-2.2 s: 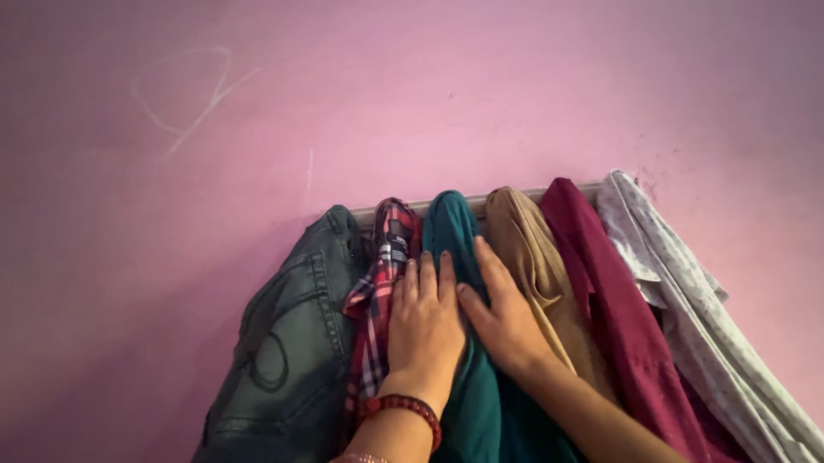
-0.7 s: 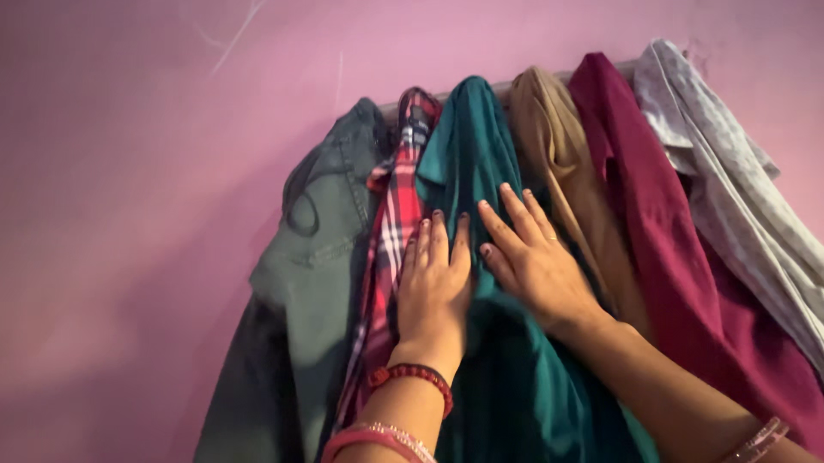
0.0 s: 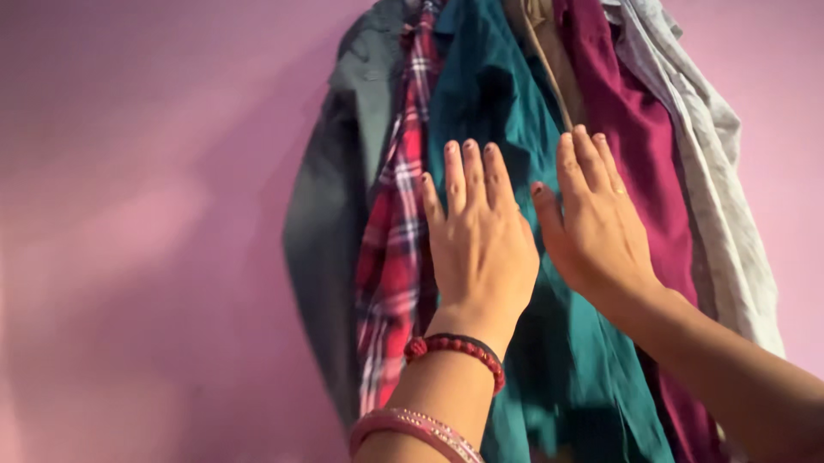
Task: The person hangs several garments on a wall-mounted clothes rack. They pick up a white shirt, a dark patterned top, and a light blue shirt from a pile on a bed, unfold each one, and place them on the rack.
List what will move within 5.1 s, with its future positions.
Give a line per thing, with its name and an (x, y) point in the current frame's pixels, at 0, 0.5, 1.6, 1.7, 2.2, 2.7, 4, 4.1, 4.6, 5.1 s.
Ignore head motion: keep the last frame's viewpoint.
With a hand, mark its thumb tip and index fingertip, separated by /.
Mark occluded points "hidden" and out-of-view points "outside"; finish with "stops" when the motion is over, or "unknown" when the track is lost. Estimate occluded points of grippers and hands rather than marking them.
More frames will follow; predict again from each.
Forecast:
left hand: (517, 206)/(487, 145) (464, 262)/(418, 137) outside/(486, 371) outside/(489, 397) outside/(543, 427) outside outside outside outside outside
right hand: (539, 186)/(568, 136) (533, 211)/(573, 128) (527, 420)/(537, 317) (531, 452)/(542, 355) outside/(591, 391) outside/(594, 450) outside outside outside outside

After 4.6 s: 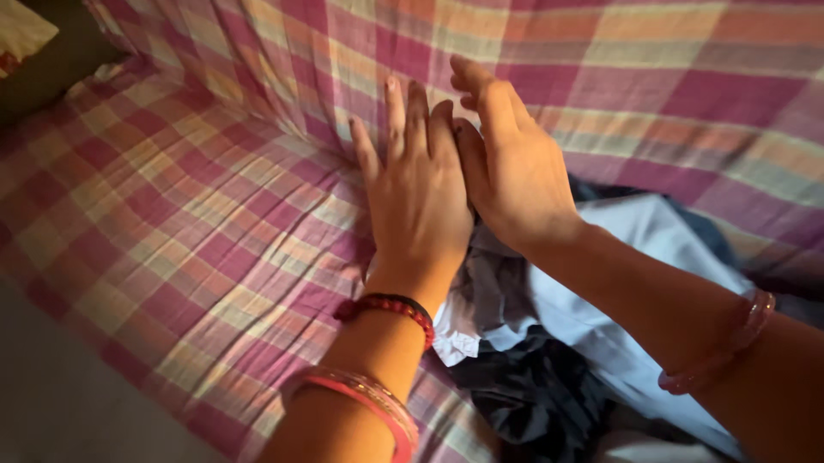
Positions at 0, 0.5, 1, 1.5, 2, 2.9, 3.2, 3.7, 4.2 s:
white shirt: (453, 332) (453, 332) (449, 326) (482, 208) hidden hidden hidden hidden hidden
left hand: (449, 145)/(439, 98) (434, 225)/(414, 181) (428, 238)/(416, 199) (496, 90)/(474, 86) unknown
right hand: (461, 128)/(463, 63) (451, 210)/(443, 182) (450, 221)/(446, 210) (547, 32)/(535, 41) unknown

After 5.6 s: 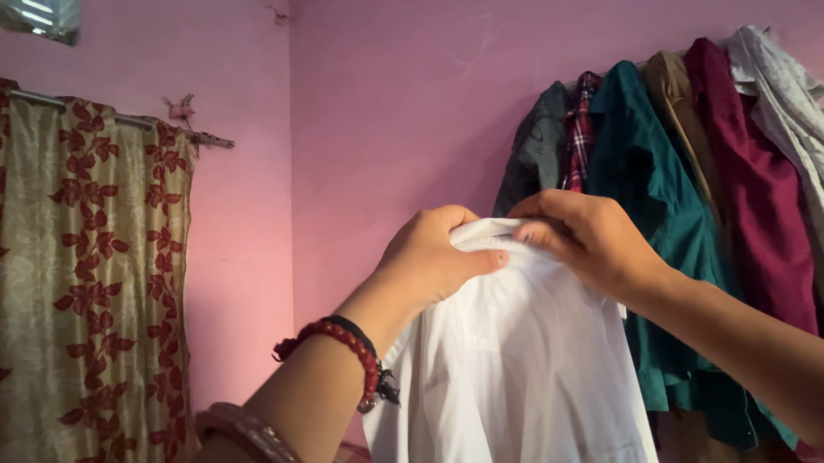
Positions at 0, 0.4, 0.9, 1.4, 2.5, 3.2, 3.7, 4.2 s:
white shirt: (515, 360) (518, 351) (541, 337) (592, 331) outside outside (770, 68) (633, 123)
left hand: (508, 258)/(489, 242) (488, 248)/(479, 245) (494, 209)/(490, 241) (548, 183)/(548, 193) (760, 23)/(765, 25) outside outside (599, 54)/(591, 48)
right hand: (520, 238)/(518, 215) (554, 240)/(535, 224) (574, 212)/(540, 204) (613, 178)/(585, 170) outside/(792, 7) outside outside (640, 37)/(629, 36)

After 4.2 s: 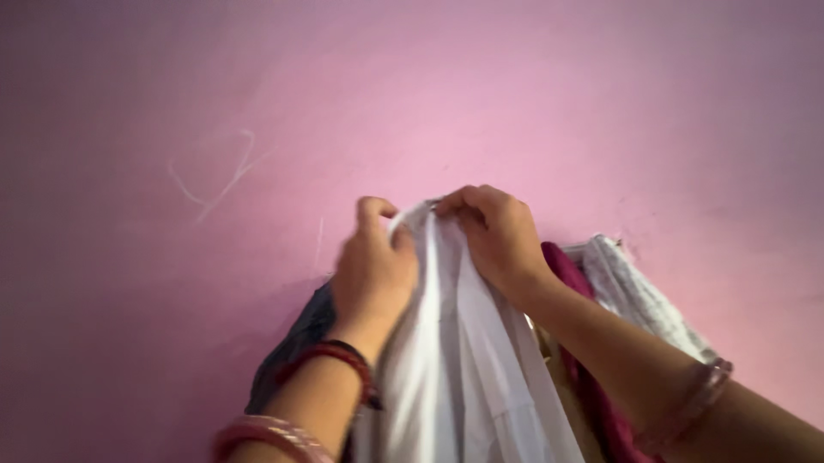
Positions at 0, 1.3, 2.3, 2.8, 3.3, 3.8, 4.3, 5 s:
white shirt: (457, 354) (478, 360) (465, 401) (464, 406) (457, 402) (459, 398) (451, 401) (453, 406)
left hand: (401, 226)/(388, 213) (429, 233)/(433, 232) (432, 238)/(405, 237) (439, 249)/(408, 240) (438, 267)/(418, 252) (430, 264)/(422, 248) (424, 271)/(417, 254) (422, 292)/(410, 272)
right hand: (460, 213)/(444, 208) (450, 228)/(451, 226) (443, 242)/(456, 243) (453, 254)/(453, 260) (450, 264)/(455, 268) (437, 261)/(456, 249) (431, 275)/(437, 249) (431, 276)/(433, 240)

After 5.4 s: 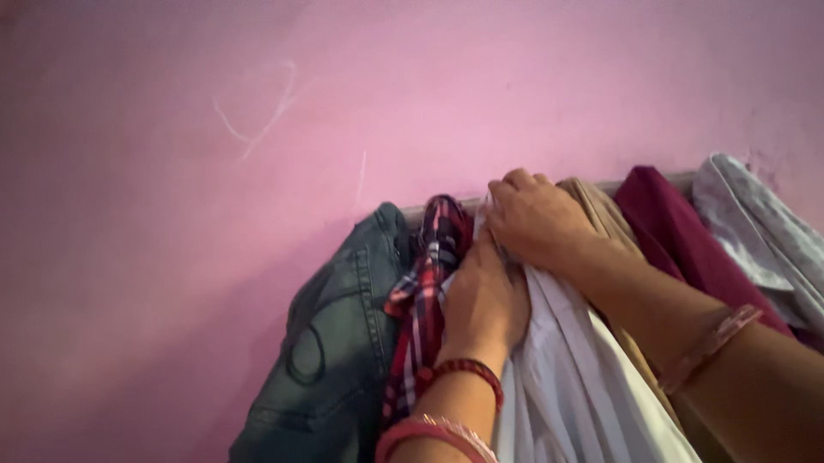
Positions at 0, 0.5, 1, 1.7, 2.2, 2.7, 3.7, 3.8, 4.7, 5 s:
white shirt: (566, 379) (555, 359) (554, 367) (566, 407) outside stops
left hand: (514, 258)/(489, 230) (515, 271)/(472, 233) (515, 276)/(481, 238) (496, 291)/(487, 245) (513, 388)/(496, 329) (548, 419)/(504, 386) outside/(490, 419) outside/(518, 430) unknown
right hand: (485, 222)/(498, 209) (476, 216)/(494, 188) (483, 225)/(499, 181) (511, 252)/(516, 214) (543, 325)/(542, 264) (562, 378)/(573, 303) outside/(566, 387) outside/(609, 396) unknown

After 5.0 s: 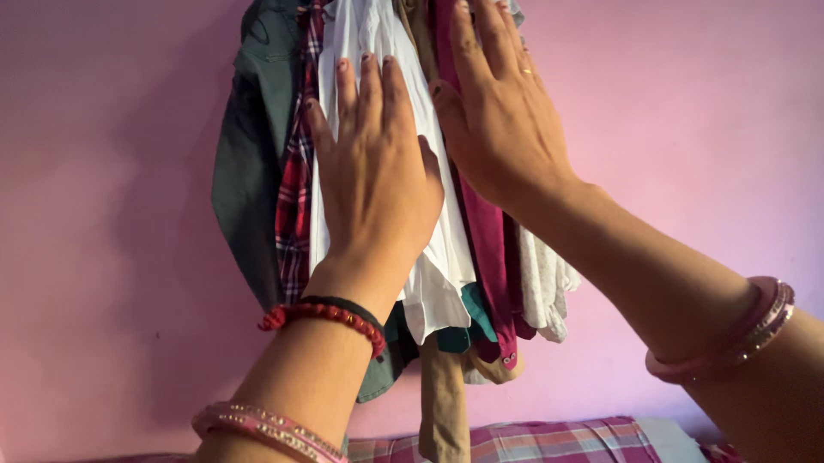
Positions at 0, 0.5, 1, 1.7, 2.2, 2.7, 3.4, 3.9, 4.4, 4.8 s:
left hand: (410, 148)/(384, 61) (428, 207)/(413, 136) (483, 247)/(472, 184) (456, 368)/(434, 319) outside/(380, 422) outside outside outside outside outside
right hand: (444, 88)/(463, 2) (446, 175)/(463, 103) (494, 221)/(503, 160) (447, 352)/(444, 290) (404, 437)/(405, 389) outside outside outside outside outside

